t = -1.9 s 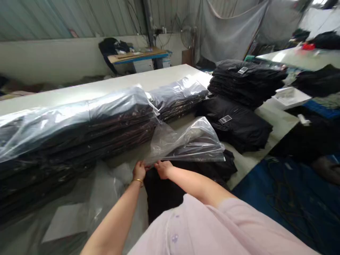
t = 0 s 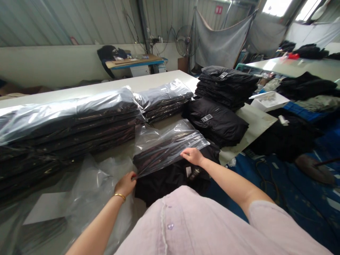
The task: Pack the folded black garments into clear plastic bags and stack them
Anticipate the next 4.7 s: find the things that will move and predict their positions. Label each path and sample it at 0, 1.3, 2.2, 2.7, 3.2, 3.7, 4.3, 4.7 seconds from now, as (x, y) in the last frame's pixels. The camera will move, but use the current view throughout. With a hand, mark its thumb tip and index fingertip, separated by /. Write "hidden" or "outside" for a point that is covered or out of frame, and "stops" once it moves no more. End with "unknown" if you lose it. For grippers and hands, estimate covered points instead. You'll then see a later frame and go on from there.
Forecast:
clear plastic bag: (169, 147) (171, 148) (175, 151) (175, 157) (169, 142) (172, 141) (168, 145) (170, 148)
folded black garment: (173, 170) (173, 170) (173, 170) (173, 170) (168, 159) (169, 157) (164, 159) (165, 158)
left hand: (133, 179)/(136, 177) (135, 178)/(139, 176) (135, 183)/(139, 185) (140, 199)/(142, 197) (146, 172)/(144, 169) (153, 167)/(150, 158) (205, 162)/(203, 154) (204, 165)/(204, 156)
right hand: (182, 154)/(180, 155) (210, 144)/(208, 145) (214, 148)/(213, 150) (218, 162)/(217, 160) (203, 144)/(202, 145) (209, 146)/(207, 140) (209, 149)/(205, 147) (211, 157)/(207, 155)

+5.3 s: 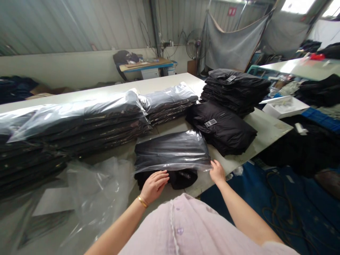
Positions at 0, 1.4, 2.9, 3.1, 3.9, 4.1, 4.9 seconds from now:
left hand: (165, 183)/(170, 179) (146, 176)/(142, 171) (172, 168)/(174, 162) (172, 169)/(174, 162) (170, 163)/(171, 161) (173, 176)/(174, 178) (176, 182)/(175, 183)
right hand: (213, 169)/(210, 161) (156, 189)/(151, 181) (176, 165)/(180, 161) (182, 166)/(183, 164) (177, 170)/(174, 162) (176, 169)/(174, 160) (204, 175)/(208, 163)

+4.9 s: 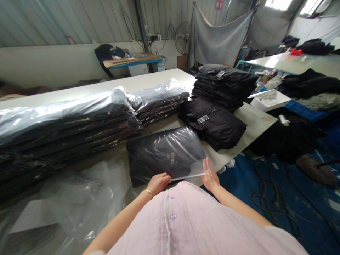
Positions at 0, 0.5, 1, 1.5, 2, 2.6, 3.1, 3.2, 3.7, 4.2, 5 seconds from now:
clear plastic bag: (166, 156) (167, 158) (164, 161) (166, 165) (163, 163) (162, 161) (164, 162) (164, 161) (161, 147) (162, 149) (160, 158)
folded black garment: (165, 157) (165, 156) (163, 160) (166, 163) (163, 163) (163, 163) (165, 164) (165, 164) (161, 153) (164, 154) (165, 154)
left hand: (171, 182)/(170, 183) (134, 167)/(129, 166) (132, 169)/(132, 173) (132, 179)/(120, 177) (155, 176)/(153, 165) (155, 176)/(153, 165) (156, 191)/(153, 172) (157, 193)/(154, 174) (157, 172)/(154, 158) (158, 173)/(155, 158) (140, 201)/(145, 194)
right hand: (199, 172)/(202, 160) (209, 159)/(208, 161) (195, 149)/(199, 150) (199, 152)/(204, 146) (181, 168)/(179, 152) (180, 168)/(178, 153) (187, 176)/(181, 158) (187, 178)/(181, 160) (182, 161)/(177, 146) (181, 159)/(177, 147) (170, 168)/(168, 163)

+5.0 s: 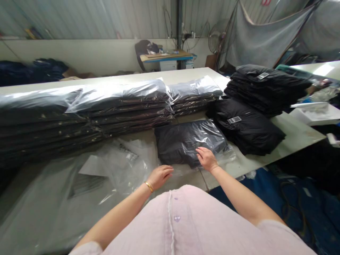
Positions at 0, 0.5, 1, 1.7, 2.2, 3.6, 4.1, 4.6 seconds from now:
sheet of barcode labels: hidden (120, 153) (120, 156) (122, 158) (122, 158) (134, 166) (132, 169) (138, 172)
left hand: (171, 175)/(175, 171) (116, 166)/(102, 168) (139, 154)/(134, 150) (126, 167)/(123, 165) (123, 157)/(118, 161) unknown
right hand: (198, 155)/(196, 150) (173, 161)/(170, 158) (154, 156)/(151, 151) (149, 157)/(149, 151) (152, 160)/(149, 153) (144, 159)/(151, 159) (152, 175)/(149, 167) (148, 172)/(150, 176)

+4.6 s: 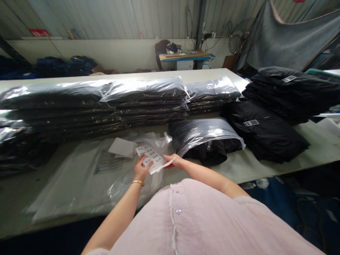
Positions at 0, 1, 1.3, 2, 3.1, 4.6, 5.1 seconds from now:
sheet of barcode labels: (153, 159) (158, 160) (157, 159) (144, 154) (149, 158) stops
small barcode sticker: hidden hidden hidden hidden (168, 156) (205, 143) (212, 143)
left hand: (151, 162)/(146, 155) (166, 154)/(165, 155) (167, 153)/(165, 156) (163, 147)/(162, 150) (168, 156)/(166, 157) (202, 148)/(206, 149) (208, 148)/(210, 148)
right hand: (162, 160)/(163, 164) (167, 158)/(167, 154) (167, 156)/(166, 159) (171, 185)/(168, 187) (166, 155)/(168, 157) (211, 143)/(209, 144) (215, 141)/(214, 143)

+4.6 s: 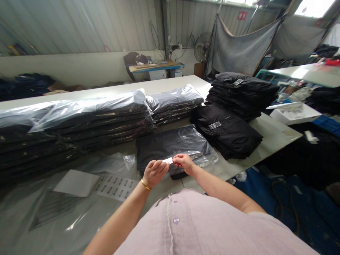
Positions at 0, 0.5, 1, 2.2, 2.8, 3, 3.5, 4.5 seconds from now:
small barcode sticker: (168, 161) (175, 160) (184, 151) (176, 147) stops
left hand: (164, 168)/(170, 167) (171, 166)/(175, 165) (173, 175)/(173, 166) unknown
right hand: (173, 160)/(173, 161) (176, 158)/(177, 158) (187, 151)/(188, 152) (180, 146)/(180, 148) (179, 148)/(179, 150) (179, 148)/(179, 150) (180, 151)/(176, 148) (208, 147)/(206, 145)

